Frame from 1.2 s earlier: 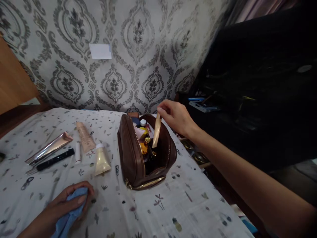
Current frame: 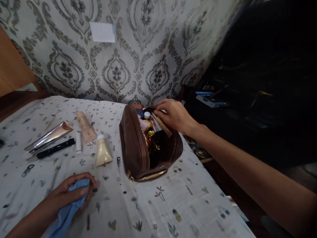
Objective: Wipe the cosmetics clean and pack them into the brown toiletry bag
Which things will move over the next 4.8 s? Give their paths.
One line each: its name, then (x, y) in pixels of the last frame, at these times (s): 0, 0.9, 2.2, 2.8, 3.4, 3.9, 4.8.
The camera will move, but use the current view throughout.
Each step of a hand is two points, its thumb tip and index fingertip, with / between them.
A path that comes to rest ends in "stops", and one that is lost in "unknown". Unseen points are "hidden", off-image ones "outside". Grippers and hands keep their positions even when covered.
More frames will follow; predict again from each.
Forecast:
blue cleaning cloth: (71, 206) (70, 205) (78, 214) (58, 179) (38, 143) (52, 150) (34, 144)
left hand: (91, 185)/(95, 188) (93, 183)/(95, 188) (101, 198)/(103, 194) (72, 164)/(76, 163) (39, 144)/(41, 137) (57, 152)/(57, 147) (35, 143)/(44, 137)
right hand: (155, 112)/(154, 116) (165, 180)/(157, 174) (136, 210)/(126, 207) (84, 214)/(78, 225) (73, 220)/(70, 228) stops

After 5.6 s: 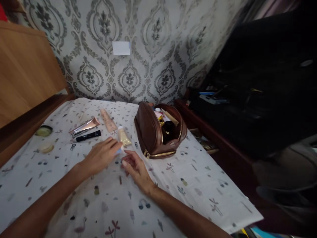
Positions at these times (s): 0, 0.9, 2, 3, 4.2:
blue cleaning cloth: (119, 151) (105, 174) (101, 169) (112, 185) (116, 185)
small white cosmetic stick: (122, 147) (122, 160) (118, 160) (117, 160) (125, 159)
left hand: (115, 151)/(120, 149) (118, 166)/(115, 164) (108, 151)/(105, 159) (119, 168)/(120, 166) (127, 171)/(121, 179)
right hand: (122, 163)/(122, 154) (125, 160)/(127, 162) (125, 166)/(123, 165) (120, 176)/(125, 173) (128, 169)/(131, 167)

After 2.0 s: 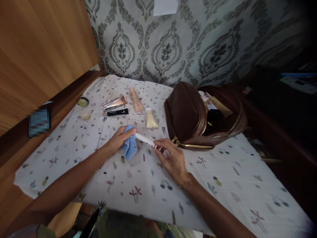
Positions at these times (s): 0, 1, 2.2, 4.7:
blue cleaning cloth: (130, 143) (140, 160) (143, 161) (137, 170)
small white cosmetic stick: (145, 139) (147, 139) (158, 141) hidden
left hand: (138, 128)/(134, 135) (149, 147)/(147, 145) (156, 152)/(147, 157) (158, 163)/(146, 164)
right hand: (154, 147)/(151, 145) (151, 155)/(153, 153) (162, 150)/(162, 150) unknown

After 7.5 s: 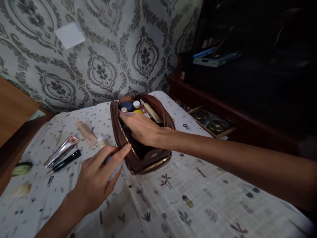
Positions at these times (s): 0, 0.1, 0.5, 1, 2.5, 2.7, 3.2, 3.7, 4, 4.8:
blue cleaning cloth: (113, 168) (113, 169) (105, 184) (91, 179) (102, 220) (96, 210) (55, 194) (107, 199) (80, 176) (104, 195)
black tube with silver cap: (66, 161) (66, 161) (66, 161) (66, 161) (98, 169) (96, 168) (84, 185) (99, 166) (94, 180) (130, 161)
left hand: (120, 160)/(130, 146) (120, 162)/(130, 146) (110, 174)/(118, 155) (90, 169)/(94, 159) (93, 192)/(98, 178) (86, 185)/(96, 170) (66, 161)/(71, 163) (108, 178)/(107, 171) (77, 158)/(80, 155) (110, 165)/(104, 163)
right hand: (133, 126)/(122, 124) (133, 126)/(122, 125) (134, 129)/(121, 126) (124, 145)/(121, 143) (93, 230)/(91, 205) (102, 219)/(89, 205) (85, 229)/(92, 219) unknown

